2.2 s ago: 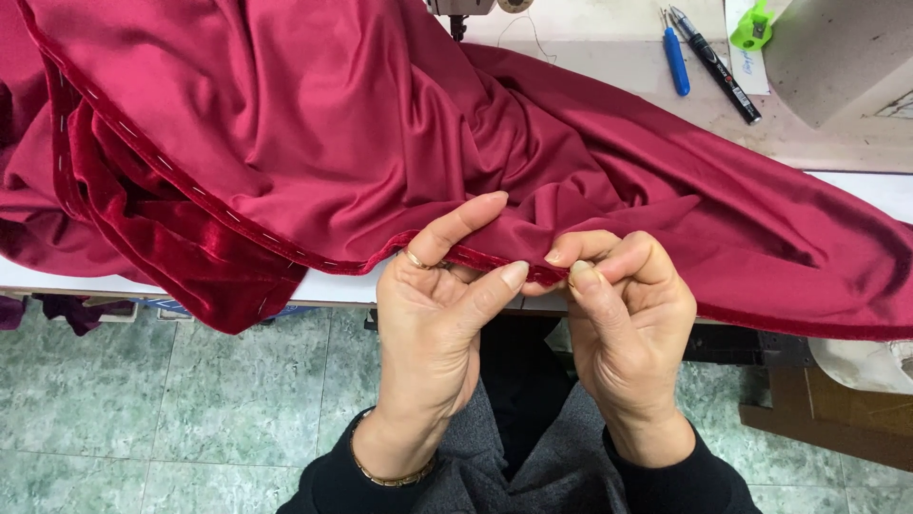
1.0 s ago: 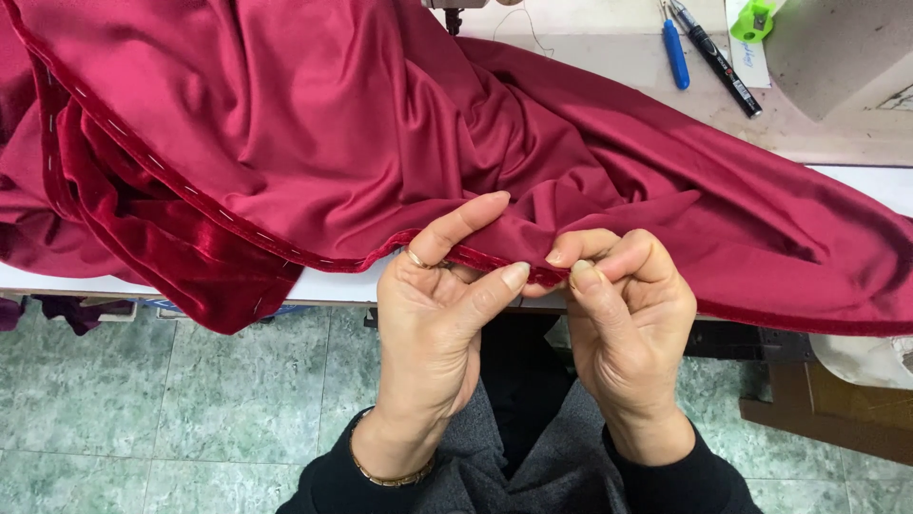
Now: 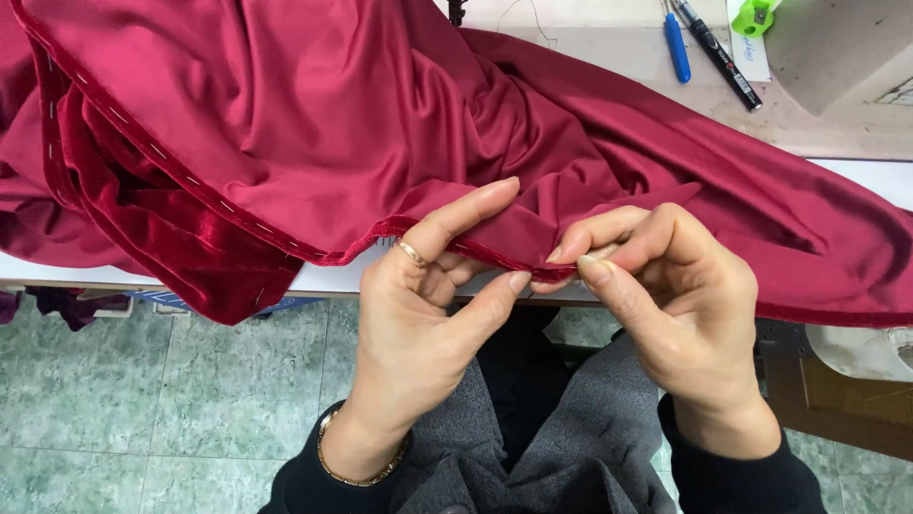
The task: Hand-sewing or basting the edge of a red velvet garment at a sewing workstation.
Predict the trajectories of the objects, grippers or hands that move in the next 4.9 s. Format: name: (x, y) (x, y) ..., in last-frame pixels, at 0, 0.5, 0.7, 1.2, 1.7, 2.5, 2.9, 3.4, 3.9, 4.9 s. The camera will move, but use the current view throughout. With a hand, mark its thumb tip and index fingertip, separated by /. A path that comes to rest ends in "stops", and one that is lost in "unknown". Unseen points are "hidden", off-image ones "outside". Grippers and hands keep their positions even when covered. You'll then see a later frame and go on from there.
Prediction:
sewing needle with thread: (572, 266) (570, 267) (573, 267) (563, 273) (567, 276) (551, 286) (556, 280) (563, 279) stops
left hand: (529, 276)/(512, 190) (534, 281)/(512, 192) (532, 279)/(515, 193) (535, 281)/(514, 197) (539, 288)/(511, 202) (536, 284)/(508, 211) (514, 271)/(506, 210) (518, 270)/(502, 202) (519, 275)/(492, 212) (526, 275)/(508, 201)
right hand: (589, 265)/(615, 283) (589, 270)/(613, 284) (595, 270)/(612, 282) (577, 271)/(597, 286) (583, 277)/(593, 291) (557, 291)/(573, 298) (571, 288)/(590, 298) (577, 288)/(595, 306) (576, 281)/(594, 306) (582, 283)/(596, 295)

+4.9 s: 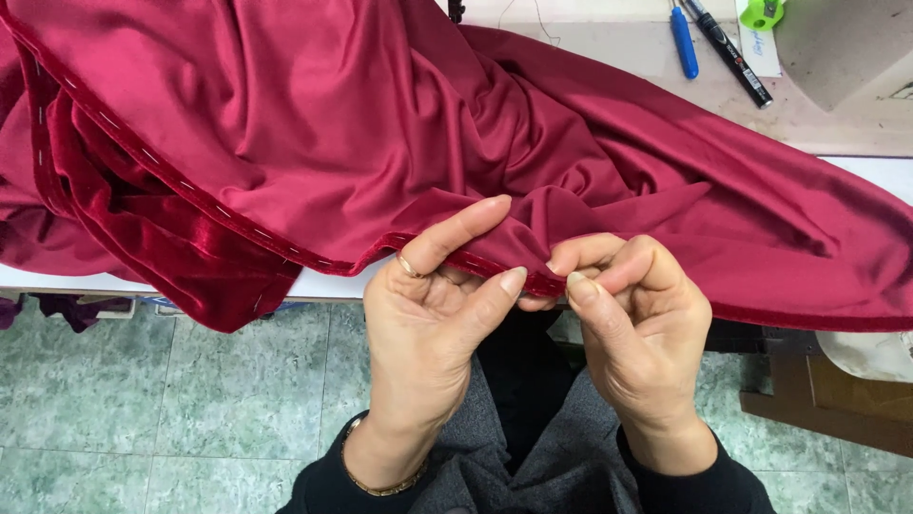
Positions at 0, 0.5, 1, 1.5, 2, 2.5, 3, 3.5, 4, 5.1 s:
left hand: (523, 279)/(505, 201) (529, 300)/(510, 204) (521, 294)/(507, 208) (517, 295)/(510, 213) (529, 298)/(507, 214) (542, 303)/(513, 215) (521, 281)/(497, 208) (526, 287)/(494, 218) (532, 288)/(513, 212) (538, 312)/(524, 220)
right hand: (581, 286)/(596, 298) (580, 284)/(605, 301) (578, 288)/(610, 304) (580, 293)/(615, 309) (583, 289)/(609, 302) (583, 291)/(599, 299) (583, 293)/(608, 306) (585, 287)/(605, 312) (587, 292)/(603, 307) (588, 296)/(613, 309)

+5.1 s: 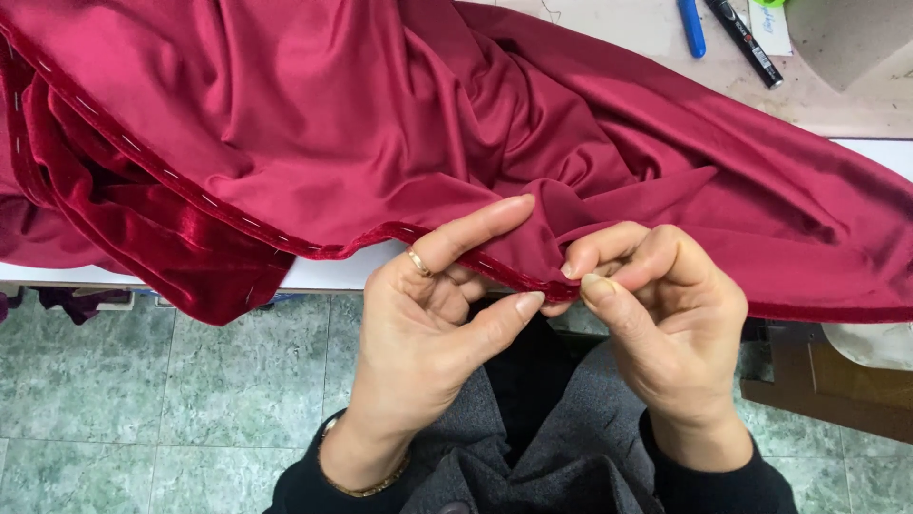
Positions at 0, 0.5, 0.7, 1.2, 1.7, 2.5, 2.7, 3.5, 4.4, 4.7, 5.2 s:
sewing needle with thread: (576, 281) (572, 282) (569, 283) (566, 286) (572, 286) (563, 289) (568, 288) (579, 288) (554, 294) stops
left hand: (543, 302)/(527, 206) (530, 291)/(521, 206) (529, 291)/(527, 208) (536, 298)/(526, 210) (534, 298)/(523, 212) (538, 297)/(526, 216) (536, 298)/(527, 219) (541, 303)/(520, 223) (516, 274)/(508, 218) (516, 280)/(495, 216) (517, 282)/(494, 223)
right hand: (594, 284)/(620, 298) (588, 287)/(620, 305) (582, 291)/(620, 308) (578, 294)/(611, 311) (588, 294)/(614, 308) (577, 294)/(597, 309) (581, 291)/(605, 309) (593, 294)/(607, 303) (566, 306)/(596, 322) stops

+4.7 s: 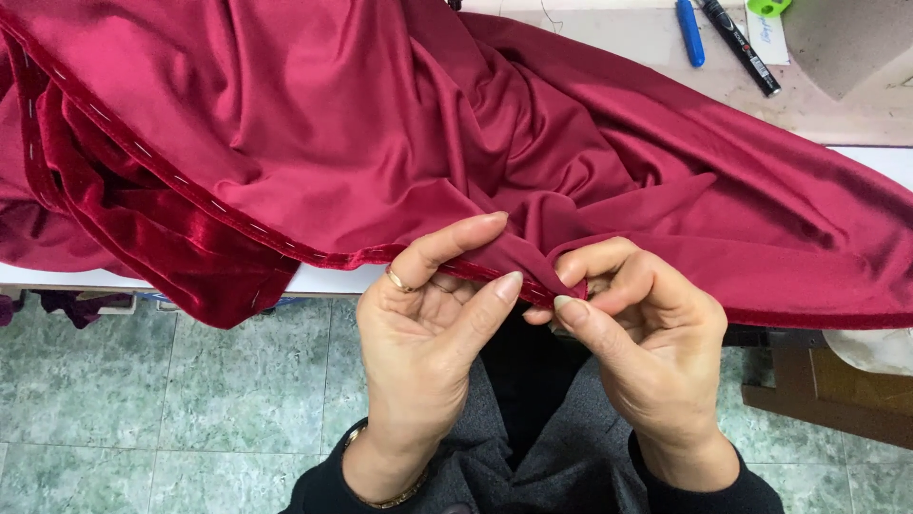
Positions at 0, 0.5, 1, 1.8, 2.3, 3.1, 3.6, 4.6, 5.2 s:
left hand: (515, 285)/(495, 223) (517, 288)/(494, 229) (516, 294)/(494, 227) (517, 297)/(504, 226) (517, 299)/(504, 228) (517, 297)/(504, 226) (520, 314)/(509, 228) (514, 311)/(507, 232) (513, 312)/(504, 234)

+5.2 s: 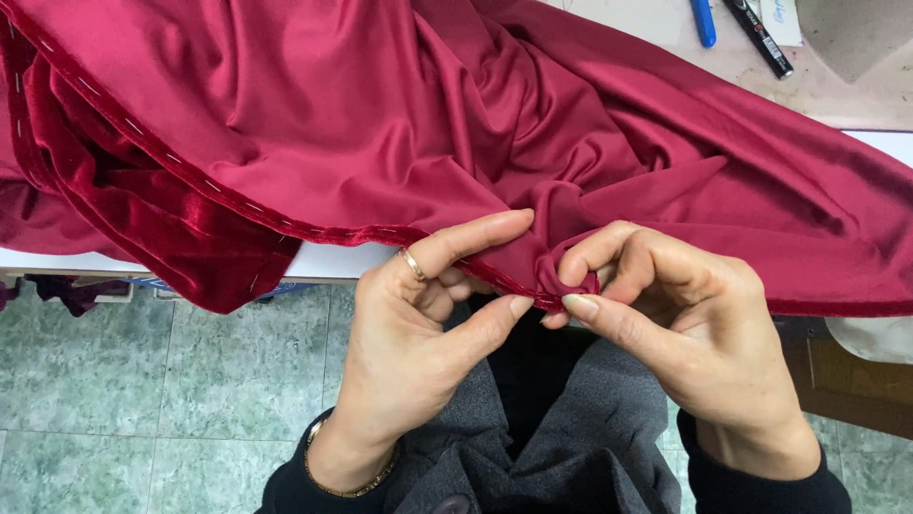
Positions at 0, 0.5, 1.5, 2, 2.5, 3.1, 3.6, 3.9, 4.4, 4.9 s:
red velvet garment: (405, 116) (408, 115) (409, 116) (410, 117) (412, 119) (410, 119) (399, 115) (398, 118) (389, 107) (400, 111)
sewing needle with thread: (556, 300) (554, 301) (551, 304) (550, 306) (556, 304) (555, 314) (556, 327) (539, 319) (536, 255) (570, 154)
left hand: (528, 300)/(520, 220) (530, 302)/(521, 223) (533, 309)/(523, 232) (533, 309)/(525, 234) (538, 310)/(525, 234) (540, 314)/(527, 241) (530, 328)/(522, 244) (526, 325)/(520, 237) (546, 269)/(541, 75) (486, 243)/(464, 228)
right hand: (577, 310)/(610, 332) (569, 309)/(602, 332) (561, 310)/(596, 331) (563, 310)/(599, 335) (566, 309)/(603, 329) (565, 319)/(594, 335) (592, 350)/(582, 340) (551, 329)/(582, 306) (549, 256)/(557, 261) (575, 165)/(597, 163)

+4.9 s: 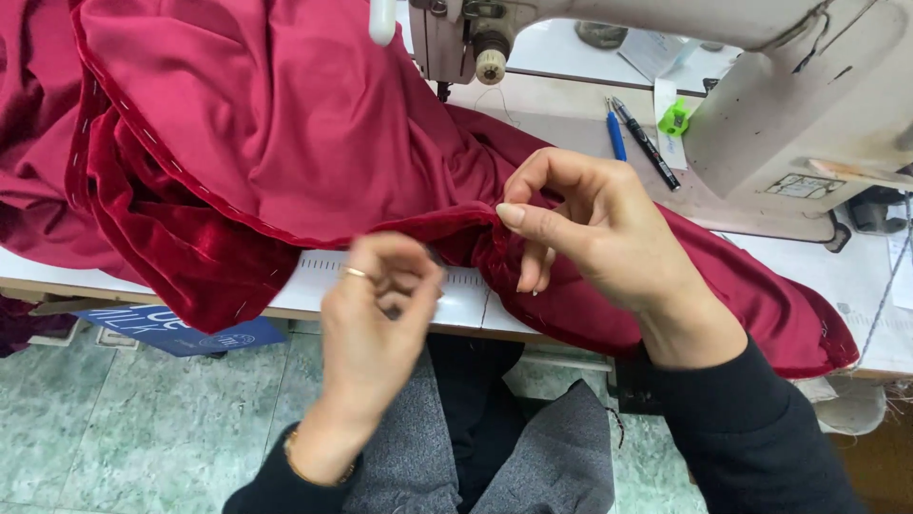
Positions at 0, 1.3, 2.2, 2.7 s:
red velvet garment: (388, 171) (407, 177) stops
sewing needle with thread: (496, 210) (892, 144) (615, 189) (670, 166)
left hand: (440, 273)/(424, 259) (460, 295)/(466, 295) (467, 286)/(475, 299) (464, 285)/(472, 297)
right hand: (499, 216)/(514, 217) (882, 147)/(868, 151) (619, 200)/(628, 200) (675, 172)/(678, 179)

